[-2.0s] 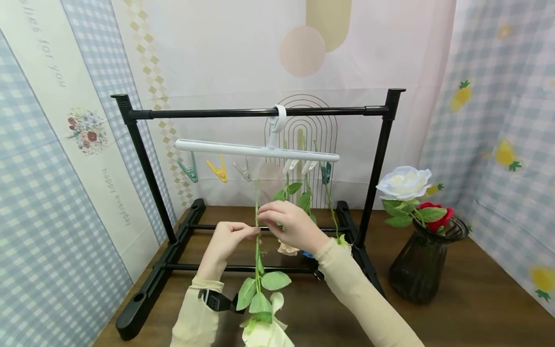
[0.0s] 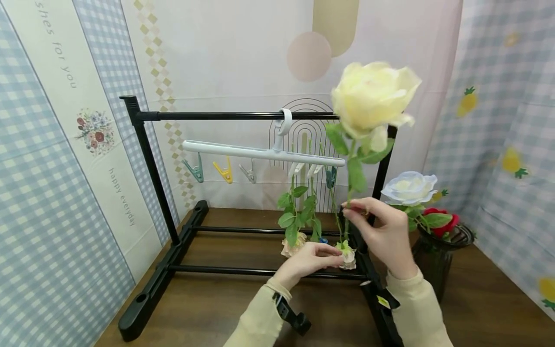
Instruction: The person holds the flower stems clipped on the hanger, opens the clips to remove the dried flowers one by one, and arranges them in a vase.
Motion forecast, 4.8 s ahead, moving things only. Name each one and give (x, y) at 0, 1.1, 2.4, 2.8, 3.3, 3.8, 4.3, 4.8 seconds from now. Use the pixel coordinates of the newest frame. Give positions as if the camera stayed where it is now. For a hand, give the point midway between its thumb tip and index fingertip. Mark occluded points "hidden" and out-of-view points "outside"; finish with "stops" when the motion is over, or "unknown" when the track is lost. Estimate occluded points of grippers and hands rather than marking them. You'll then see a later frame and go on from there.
cream yellow rose: (364, 140) (525, 143) (482, 181) (484, 198) (487, 219) (478, 229) stops
left hand: (345, 256) (394, 262) (420, 261) (421, 261) (421, 262) (420, 262) (410, 256) (323, 198)
right hand: (348, 211) (475, 189) (446, 229) unknown

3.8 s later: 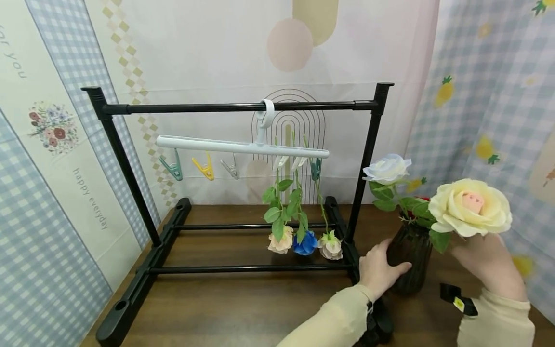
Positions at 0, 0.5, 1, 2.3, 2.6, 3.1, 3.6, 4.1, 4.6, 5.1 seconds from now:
peach rose: (278, 216) (278, 216) (278, 216) (278, 215) (282, 216) (283, 223) (281, 227) (279, 231) (279, 238) (279, 259)
left hand: (404, 249) (395, 245) (310, 191) (281, 175) (281, 176) (283, 179) (277, 184) (276, 186) (274, 191) (277, 205)
right hand: (452, 234) (406, 263) (335, 232) (281, 164) (281, 162) (282, 164) (282, 163) (283, 161) (290, 173) (284, 192)

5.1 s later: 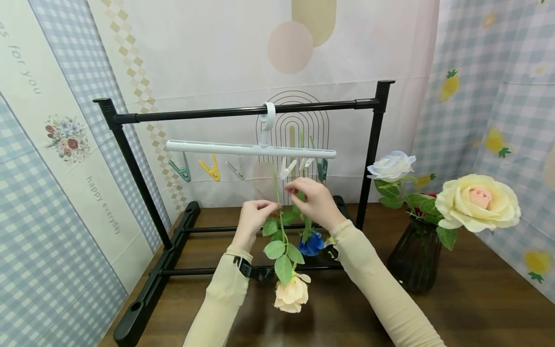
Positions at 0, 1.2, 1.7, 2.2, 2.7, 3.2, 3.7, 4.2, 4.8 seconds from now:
peach rose: (286, 259) (294, 288) (303, 286) (328, 278) (360, 184) (389, 141) (423, 141) (427, 149) (432, 159)
left hand: (282, 206) (294, 236) (296, 231) (310, 227) (347, 229) (377, 232) (397, 236) (410, 243) (414, 246)
right hand: (289, 193) (290, 230) (299, 229) (321, 218) (348, 196) (382, 185) (422, 179) (433, 195) (427, 205)

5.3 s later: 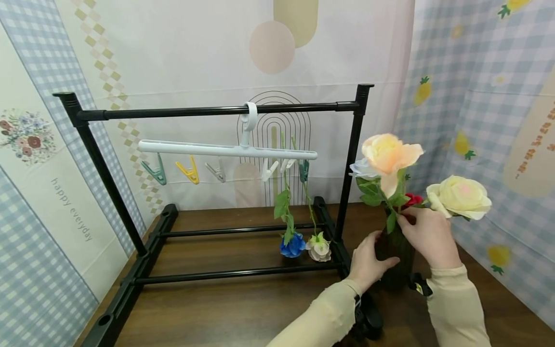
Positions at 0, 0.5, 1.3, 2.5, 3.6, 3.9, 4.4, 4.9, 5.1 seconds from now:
blue rose: (289, 224) (289, 224) (289, 224) (291, 228) (291, 240) (291, 243) (291, 246) (291, 242) (289, 240)
left hand: (391, 243) (391, 243) (387, 245) (288, 181) (293, 188) (294, 189) (293, 193) (287, 191) (284, 189)
right hand: (401, 216) (399, 219) (378, 227) (295, 174) (292, 168) (293, 168) (295, 168) stops

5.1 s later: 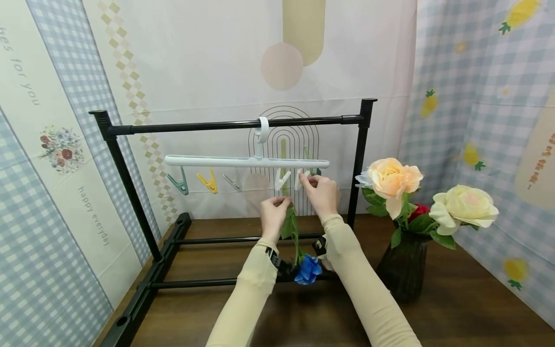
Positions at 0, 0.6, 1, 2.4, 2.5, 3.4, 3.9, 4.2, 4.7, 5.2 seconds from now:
blue rose: (297, 248) (294, 266) (291, 291) (337, 215) (341, 209) (437, 158) (494, 137) (492, 134) (532, 131) (488, 146)
left hand: (293, 198) (287, 215) (295, 233) (315, 241) (321, 245) (375, 257) (393, 249) (397, 251) (402, 255) (402, 255)
right hand: (305, 178) (299, 198) (293, 230) unknown

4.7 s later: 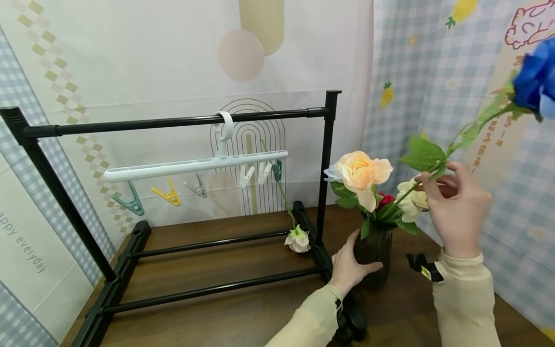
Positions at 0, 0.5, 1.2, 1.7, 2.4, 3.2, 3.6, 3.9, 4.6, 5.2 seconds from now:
blue rose: (486, 121) (447, 137) (396, 179) (394, 190) (401, 192) stops
pale pink rose with bare stem: (293, 222) (293, 222) (293, 222) (293, 222) (293, 222) (293, 222) (293, 222) (293, 222) (293, 231) (294, 239)
right hand: (428, 169) (409, 183) (385, 217) (385, 222) (375, 236) (305, 211) (287, 183) (283, 169) (277, 170) (282, 170)

